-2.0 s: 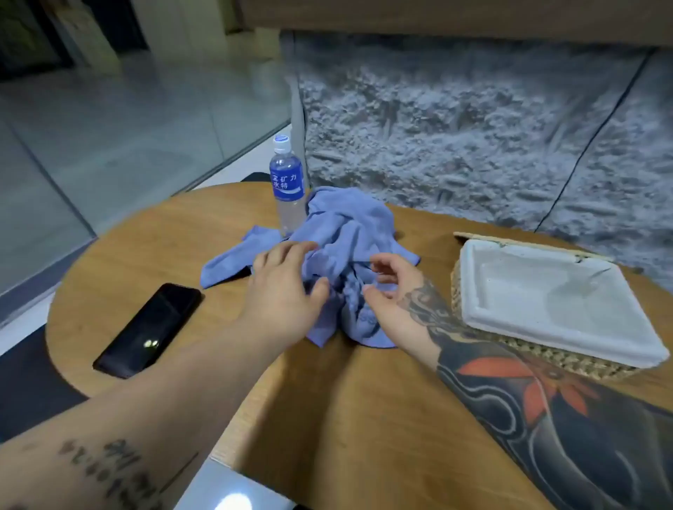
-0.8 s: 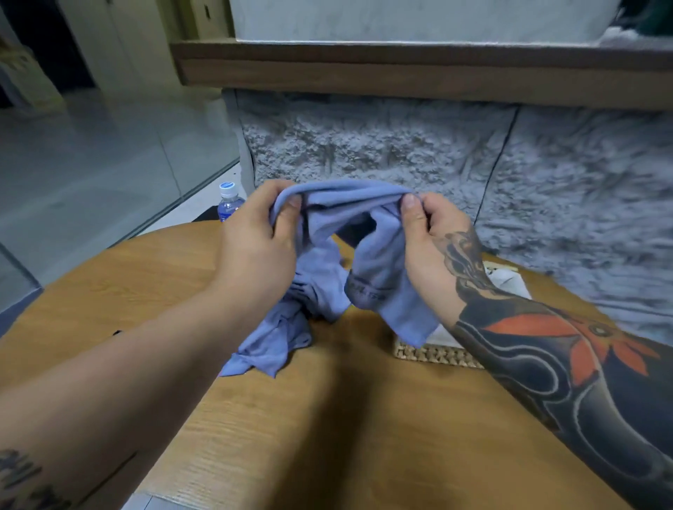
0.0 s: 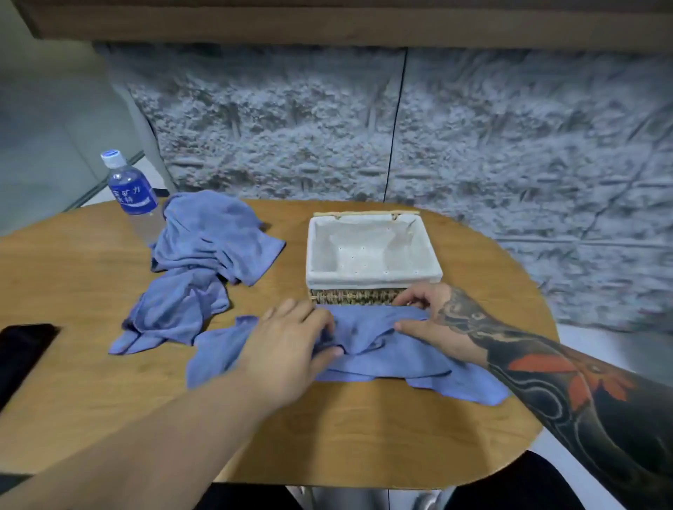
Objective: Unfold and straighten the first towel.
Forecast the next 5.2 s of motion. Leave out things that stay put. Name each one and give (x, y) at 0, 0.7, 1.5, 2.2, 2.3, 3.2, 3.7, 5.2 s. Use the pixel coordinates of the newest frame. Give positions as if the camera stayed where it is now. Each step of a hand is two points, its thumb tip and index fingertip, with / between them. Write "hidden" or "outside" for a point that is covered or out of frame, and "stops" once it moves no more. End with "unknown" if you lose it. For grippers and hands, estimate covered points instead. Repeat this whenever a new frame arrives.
blue towel: (357, 345) (370, 342) (377, 224) (338, 276) (343, 275) (359, 207) (360, 201) (381, 210)
left hand: (339, 350)/(328, 334) (356, 306)/(345, 318) (355, 84)/(388, 101) (251, 170)/(268, 194) (248, 183)/(263, 208) (236, 115)/(232, 61) (236, 78)/(229, 36) (165, 18)/(143, 13)
right hand: (394, 321)/(393, 307) (407, 314)/(412, 299) (393, 296)/(354, 310) (461, 221)/(453, 229) (474, 199)/(459, 205) (483, 171)/(487, 94) (530, 90)/(537, 85) (637, 33)/(619, 49)

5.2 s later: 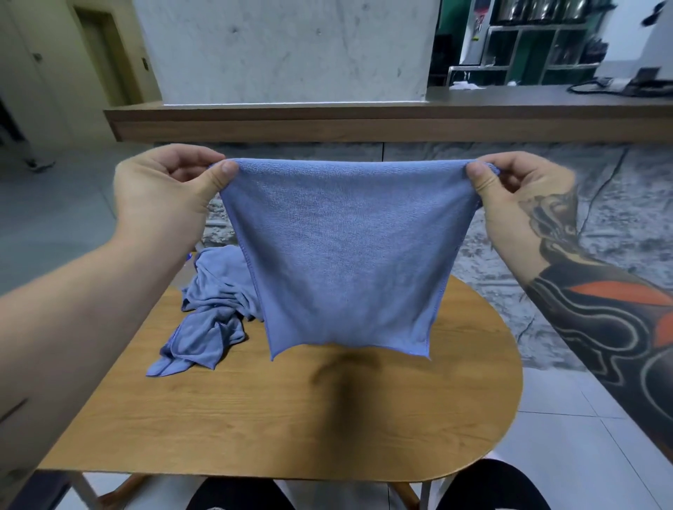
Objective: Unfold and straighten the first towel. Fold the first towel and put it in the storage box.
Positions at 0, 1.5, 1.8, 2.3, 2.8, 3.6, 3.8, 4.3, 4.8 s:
blue towel: (349, 252) (335, 292) (331, 304) (337, 330) (340, 334) (339, 316) (333, 309) (331, 272) (333, 297)
left hand: (235, 159)/(225, 158) (208, 187)/(199, 160) (244, 225)/(241, 209) (270, 297)/(264, 275) (272, 366)/(255, 366) (263, 328)/(264, 323) (262, 337)/(260, 311) (232, 243)/(239, 255) (211, 196)/(222, 194)
right hand: (474, 161)/(469, 167) (477, 194)/(483, 179) (425, 234)/(426, 224) (398, 293)/(402, 273) (374, 372)/(393, 367) (399, 327)/(404, 308) (400, 317)/(396, 307) (424, 248)/(427, 254) (447, 201)/(456, 188)

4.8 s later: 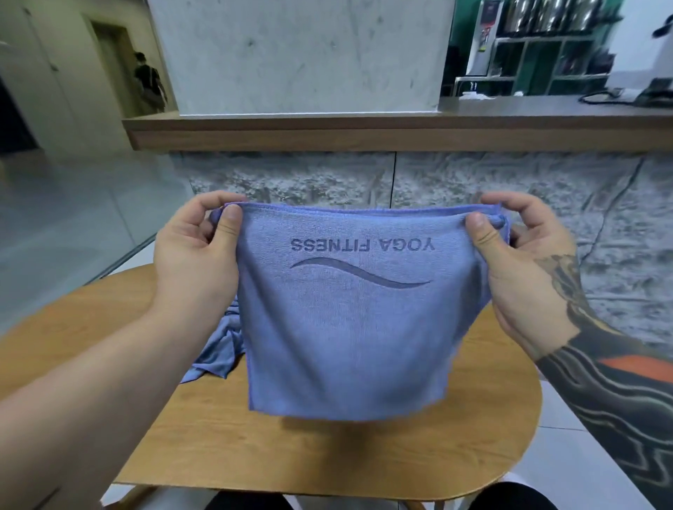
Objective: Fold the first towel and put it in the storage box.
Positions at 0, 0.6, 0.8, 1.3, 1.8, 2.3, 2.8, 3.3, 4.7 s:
blue towel: (355, 307) (358, 383) (360, 390) (363, 391) (358, 362) (359, 369) (363, 330) (361, 305) (353, 422)
left hand: (234, 205)/(245, 203) (272, 304)/(278, 302) (278, 316)/(284, 315) (290, 322)/(293, 320) (274, 271)/(275, 266) (288, 301)/(279, 303) (266, 259)/(268, 260) (265, 256)/(263, 258) (274, 371)/(270, 382)
right hand: (471, 212)/(482, 198) (427, 317)/(438, 315) (432, 323)/(440, 320) (436, 317)/(437, 316) (439, 286)/(445, 269) (436, 315)/(445, 313) (449, 278)/(457, 275) (473, 285)/(481, 285) (418, 369)/(421, 371)

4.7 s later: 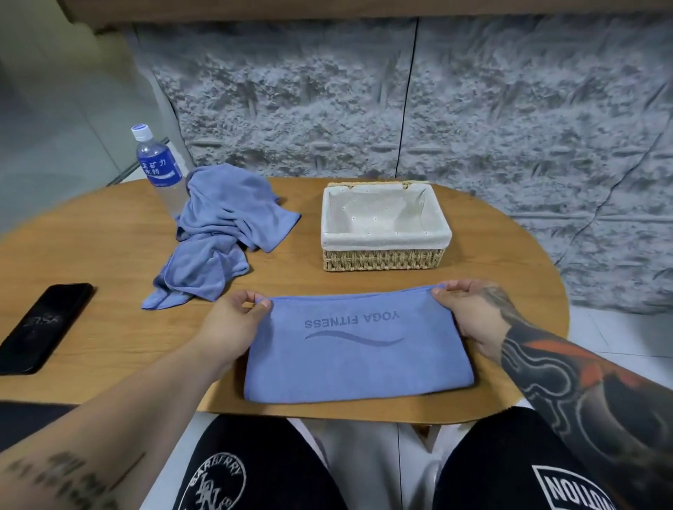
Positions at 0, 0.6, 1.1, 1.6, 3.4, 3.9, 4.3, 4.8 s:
blue towel: (357, 347) (354, 338) (354, 338) (353, 331) (292, 325) (301, 325) (294, 313) (317, 320)
left hand: (268, 294)/(265, 306) (273, 285)/(270, 291) (278, 294)/(263, 297) (266, 302)/(265, 277) (268, 288)/(257, 295) (291, 316)/(255, 283) (273, 301)/(277, 291) (304, 317)/(312, 307)
right hand: (432, 293)/(435, 294) (428, 283)/(427, 286) (417, 291)/(432, 292) (426, 293)/(431, 263) unknown

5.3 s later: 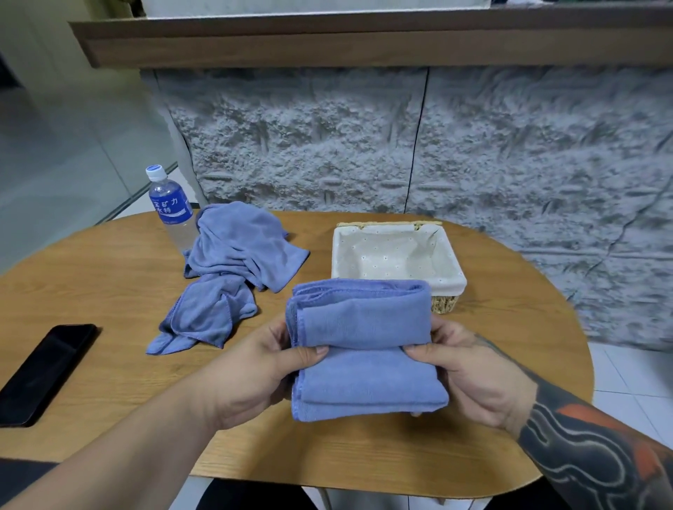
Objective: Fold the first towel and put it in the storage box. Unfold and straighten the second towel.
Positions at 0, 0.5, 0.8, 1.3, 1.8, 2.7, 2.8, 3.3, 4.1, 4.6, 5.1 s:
blue towel: (364, 349) (389, 299) (401, 260) (376, 202) (354, 195) (362, 235) (364, 235) (367, 239) (327, 229) stops
blue towel: (244, 245) (244, 245) (244, 245) (244, 245) (244, 245) (244, 245) (244, 245) (244, 245) (244, 245) (253, 239) (244, 155)
left hand: (328, 348)/(339, 315) (349, 321)/(358, 296) (335, 294)/(347, 287) (397, 276)/(384, 256) (361, 252)/(372, 244) (368, 275)/(359, 247) (367, 279)/(358, 247) (337, 278)/(356, 246) (303, 221)/(305, 216) (240, 242)/(241, 244) (215, 93)/(226, 92)
right hand: (396, 347)/(382, 317) (416, 318)/(396, 285) (424, 282)/(433, 284) (389, 221)/(371, 235) (370, 223)/(367, 221) (365, 260)/(379, 261) (356, 248)/(382, 263) (364, 247)/(388, 263) (371, 232)/(375, 244) (325, 261)/(323, 266) (272, 182)/(317, 157)

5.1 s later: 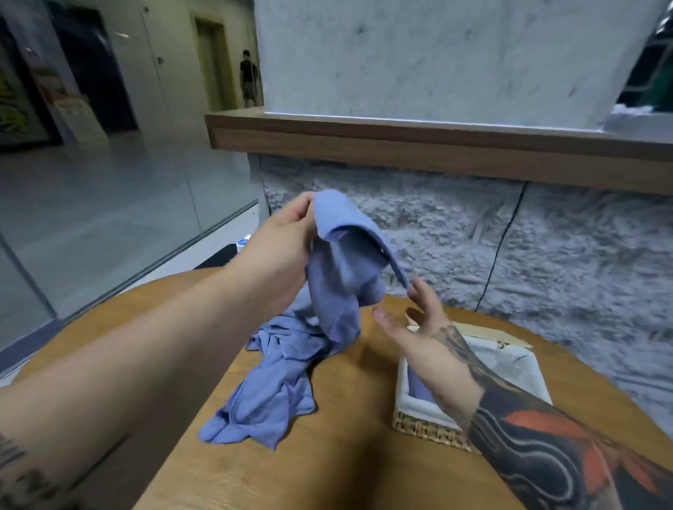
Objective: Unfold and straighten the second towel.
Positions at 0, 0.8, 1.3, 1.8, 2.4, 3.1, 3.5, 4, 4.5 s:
blue towel: (345, 263) (397, 340) (453, 447) (442, 404) (462, 340) (477, 309) (488, 303) (514, 302) (542, 320)
left hand: (335, 212)/(344, 211) (381, 154)/(392, 167) (429, 285)/(464, 342) (368, 252)/(382, 275) (376, 214)/(360, 181) (357, 162)/(357, 133) (353, 156)/(349, 127) (358, 146)/(348, 154) (333, 106)/(331, 133)
right hand: (374, 301)/(413, 267) (386, 393)/(373, 342) (497, 288)/(455, 309) (586, 251)/(546, 295) (619, 258)/(609, 258) outside outside outside outside

